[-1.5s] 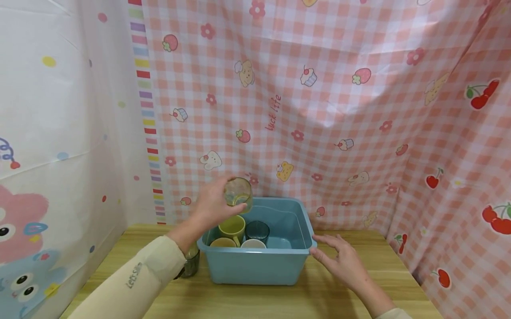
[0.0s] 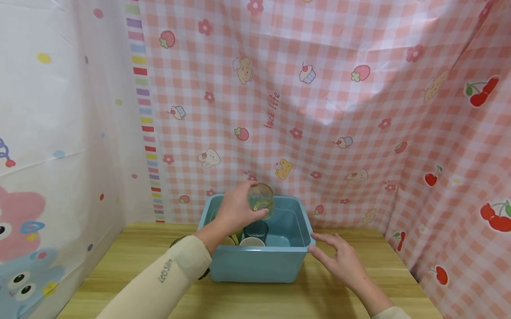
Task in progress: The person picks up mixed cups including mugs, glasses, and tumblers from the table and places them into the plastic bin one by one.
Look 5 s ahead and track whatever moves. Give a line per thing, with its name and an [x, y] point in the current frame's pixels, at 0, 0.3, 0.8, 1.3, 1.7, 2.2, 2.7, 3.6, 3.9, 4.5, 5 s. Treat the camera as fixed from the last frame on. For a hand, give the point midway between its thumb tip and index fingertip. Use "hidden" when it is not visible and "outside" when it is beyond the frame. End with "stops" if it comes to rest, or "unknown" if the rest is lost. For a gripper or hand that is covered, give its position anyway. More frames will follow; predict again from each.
yellow-green transparent glass: [261, 199] [265, 201] [272, 204] [277, 209] [281, 214] [282, 221] [285, 226] [285, 229] [285, 231] stops
left hand: [262, 196] [266, 198] [273, 198] [278, 202] [281, 206] [283, 213] [286, 219] [286, 224] [286, 226] stops

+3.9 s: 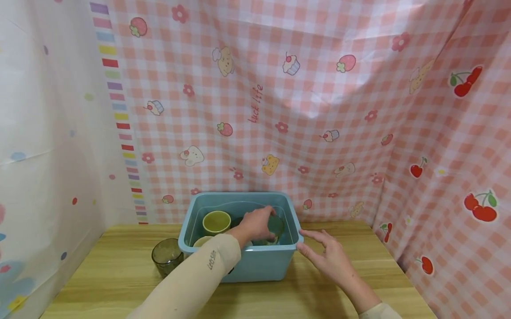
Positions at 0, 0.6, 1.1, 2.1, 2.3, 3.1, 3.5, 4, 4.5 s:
left hand: [274, 223] [273, 228] [272, 225] [261, 216] [262, 217] [267, 213] [257, 203] [203, 197] [176, 210]

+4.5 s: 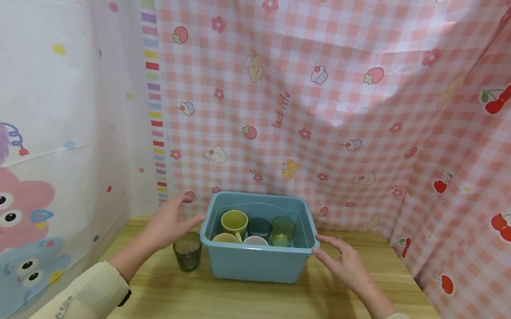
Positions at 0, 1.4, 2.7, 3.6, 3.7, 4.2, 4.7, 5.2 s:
left hand: [200, 205] [188, 235] [191, 239] stops

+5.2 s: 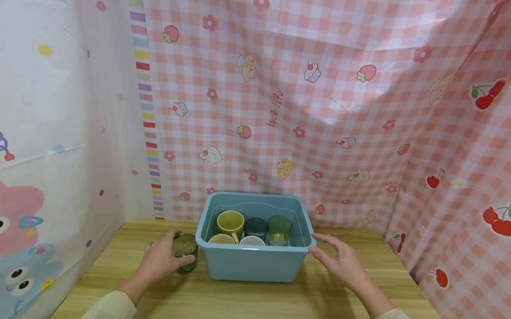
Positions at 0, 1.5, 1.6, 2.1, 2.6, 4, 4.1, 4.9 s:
smoky gray transparent glass: [185, 253] [186, 252] [186, 252] [185, 252] [182, 251] [162, 250] stops
left hand: [190, 240] [190, 239] [190, 239] [189, 239] [187, 238] [166, 236] stops

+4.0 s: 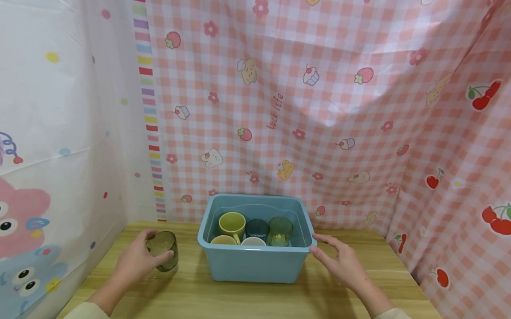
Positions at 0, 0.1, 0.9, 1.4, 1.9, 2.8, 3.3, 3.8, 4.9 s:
smoky gray transparent glass: [164, 251] [163, 251] [162, 249] [164, 246] [163, 237] [169, 212] [177, 202] [187, 196] [197, 196]
left hand: [168, 237] [167, 237] [166, 235] [165, 231] [162, 222] [167, 199] [177, 191] [189, 187] [199, 186]

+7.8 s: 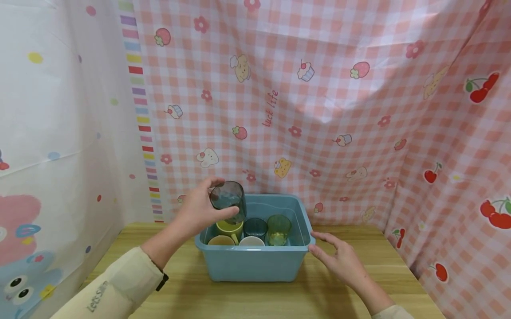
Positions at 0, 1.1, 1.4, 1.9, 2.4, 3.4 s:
smoky gray transparent glass: [228, 202] [244, 207] [247, 210] [253, 215] [259, 220] [267, 225]
left hand: [231, 193] [247, 198] [251, 201] [255, 206] [261, 210] [269, 215]

